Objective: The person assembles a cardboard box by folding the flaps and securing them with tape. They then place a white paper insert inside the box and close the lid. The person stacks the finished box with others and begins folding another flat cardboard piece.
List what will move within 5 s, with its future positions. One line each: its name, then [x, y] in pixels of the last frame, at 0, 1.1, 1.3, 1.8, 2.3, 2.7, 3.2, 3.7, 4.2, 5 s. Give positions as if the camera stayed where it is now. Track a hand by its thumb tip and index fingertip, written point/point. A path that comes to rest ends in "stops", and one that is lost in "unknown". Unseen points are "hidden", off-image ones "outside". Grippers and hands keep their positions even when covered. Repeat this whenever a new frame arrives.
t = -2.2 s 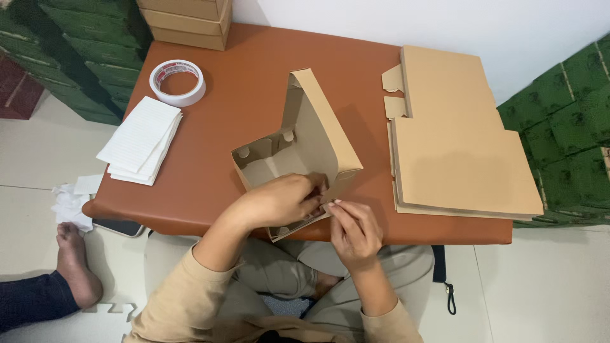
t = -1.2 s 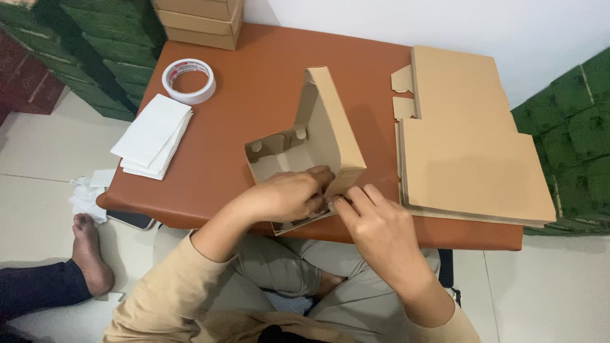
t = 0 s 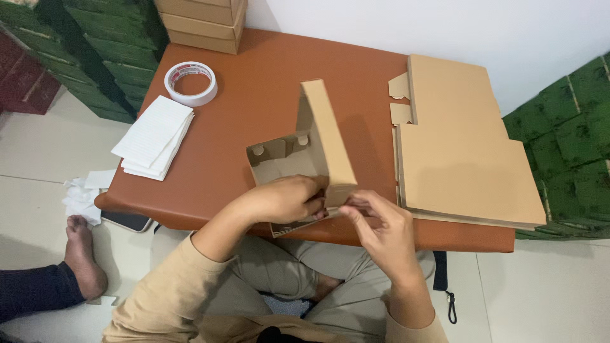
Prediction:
brown cardboard box with lid: [303, 158] [305, 163] [306, 163] [301, 166] [307, 167] [307, 161] [314, 151] [312, 150] [305, 154] [314, 149]
white folded paper insert: [152, 131] [152, 131] [152, 131] [152, 131] [152, 131] [152, 131] [152, 131] [155, 130] [211, 178] [285, 177]
left hand: [326, 202]/[320, 202] [324, 211]/[326, 213] [325, 212]/[328, 211] [332, 213]/[317, 210] [267, 158]/[255, 140] [265, 133]/[270, 120] [157, 128]/[135, 115] [140, 141]/[131, 129] [181, 180]/[178, 179] [253, 162]/[251, 137]
right hand: [343, 207]/[346, 202] [341, 216]/[333, 216] [345, 217]/[336, 215] [351, 210]/[338, 210] [325, 196]/[381, 169] [352, 167]/[369, 138] [349, 152]/[366, 122] [346, 147]/[363, 122] [376, 177]/[395, 151] [333, 170]/[326, 164]

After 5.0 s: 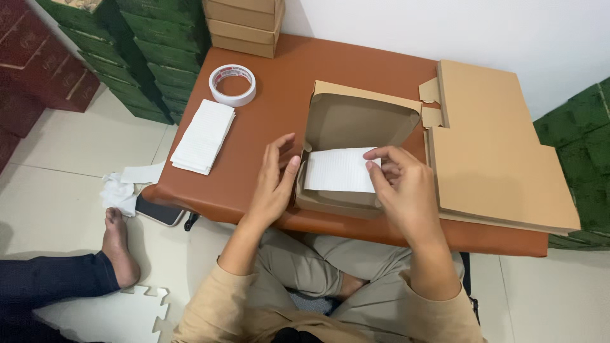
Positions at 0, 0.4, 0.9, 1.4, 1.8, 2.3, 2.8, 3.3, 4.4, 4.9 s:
brown cardboard box with lid: [355, 148] [351, 149] [353, 153] [353, 162] [351, 159] [349, 176] [351, 175] [351, 174] [348, 170] [348, 170]
white folded paper insert: [341, 171] [328, 180] [357, 191] [357, 191] [357, 191] [357, 191] hidden hidden hidden hidden
left hand: [296, 158]/[293, 135] [296, 161]/[294, 136] [311, 152]/[292, 112] [295, 151]/[309, 121] [291, 147]/[304, 125] [296, 163]/[314, 149] [302, 206]/[321, 153] [314, 207]/[319, 176] [314, 149]/[311, 131] [320, 130]/[311, 139]
right hand: [374, 168]/[367, 162] [365, 171]/[355, 172] [409, 150]/[423, 152] [409, 159]/[414, 127] [413, 152]/[409, 131] [406, 185]/[392, 161] [396, 215]/[391, 174] [394, 211]/[385, 189] [376, 211]/[384, 187] [375, 208]/[382, 186]

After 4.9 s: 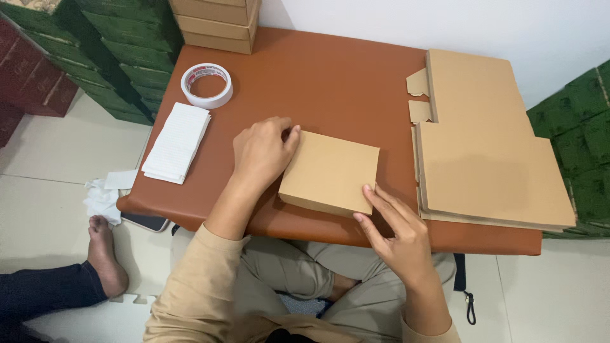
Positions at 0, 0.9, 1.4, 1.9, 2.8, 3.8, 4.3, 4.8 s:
brown cardboard box with lid: [330, 172] [328, 101] outside outside outside stops
flat die-cut cardboard sheet: [483, 137] [483, 137] [483, 137] [483, 137] [483, 137] [472, 144] [473, 142] [489, 134]
left hand: [297, 132]/[289, 141] [252, 184]/[246, 144] [248, 181]/[238, 156] [249, 182]/[239, 157] [250, 181]/[248, 162] [244, 181]/[242, 181] [243, 179]/[247, 177] [247, 182]/[251, 177]
right hand: [357, 214]/[362, 191] [344, 160]/[374, 101] outside outside [322, 115]/[325, 60] [455, 217]/[461, 195] [469, 211]/[462, 203] [544, 189]/[516, 170]

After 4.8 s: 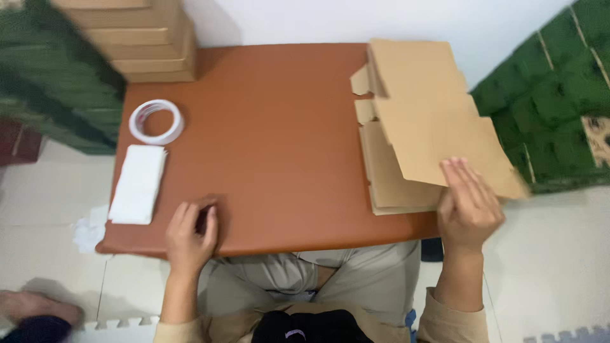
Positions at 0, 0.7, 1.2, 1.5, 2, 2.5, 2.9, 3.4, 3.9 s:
flat die-cut cardboard sheet: [435, 119] [246, 168] [253, 159] [296, 135] [274, 165] [231, 178] [237, 184] [243, 174] [228, 160]
left hand: [210, 209]/[213, 203] [224, 239]/[233, 232] [229, 220]/[234, 208] [246, 240]/[224, 223] [283, 239]/[296, 224] [246, 244]/[256, 235] [240, 270]/[242, 249] [235, 222]/[235, 221] [229, 218]/[237, 210]
right hand: [468, 178]/[443, 164] [290, 234]/[278, 226] [323, 216]/[304, 208] [392, 178]/[387, 155] [309, 227]/[339, 205] [320, 222]/[319, 223] [307, 265]/[310, 264] [300, 211]/[302, 201] [299, 252]/[293, 221]

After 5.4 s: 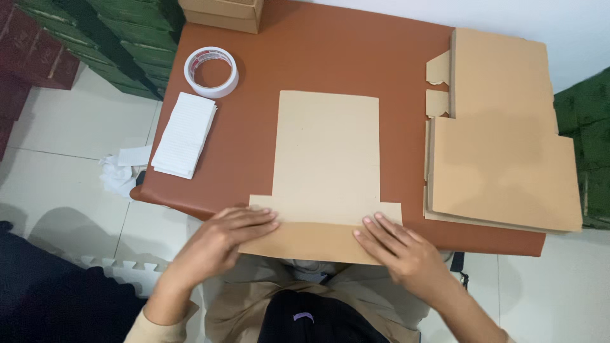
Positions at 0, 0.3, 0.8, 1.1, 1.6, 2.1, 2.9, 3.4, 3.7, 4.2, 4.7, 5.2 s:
flat die-cut cardboard sheet: [326, 186] [328, 163] [326, 156] [325, 153] [325, 151] [327, 152] [327, 189] [351, 179] [347, 189] [328, 153] [329, 151] [323, 164]
left hand: [237, 239]/[277, 228] [264, 178]/[252, 194] [268, 167]/[254, 124] [271, 173]/[289, 165] [275, 175]/[287, 167] [275, 171]/[277, 158] [292, 215]/[298, 212] [290, 224]/[302, 201] [299, 219]/[311, 207] [305, 226]/[313, 219] [312, 231]/[329, 217] [271, 210]/[295, 192]
right hand: [377, 252]/[358, 237] [399, 201]/[381, 191] [373, 167]/[370, 138] [350, 229]/[341, 204] [277, 217]/[268, 193] [380, 219]/[374, 198] [346, 244]/[341, 232] [410, 177]/[406, 171] [408, 227]/[397, 172] [431, 144]/[468, 108] [367, 240]/[343, 206] [360, 230]/[346, 208]

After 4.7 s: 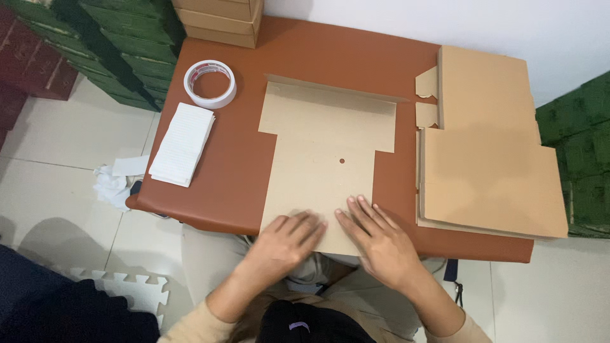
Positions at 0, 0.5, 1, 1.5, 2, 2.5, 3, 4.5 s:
flat die-cut cardboard sheet: [324, 160] [319, 172] [321, 144] [317, 141] [317, 141] [314, 142] [329, 117] [334, 131]
left hand: [308, 238]/[324, 224] [268, 217]/[291, 199] [283, 183]/[267, 186] [274, 176]/[278, 162] [259, 174]/[277, 160] [282, 190]/[267, 133] [288, 169]/[259, 115] [294, 197]/[296, 188]
right hand: [362, 247]/[339, 213] [355, 237]/[341, 215] [352, 175]/[368, 186] [344, 204]/[335, 182] [268, 198]/[264, 176] [330, 168]/[339, 124] [369, 122]/[369, 117] [311, 226]/[310, 209]

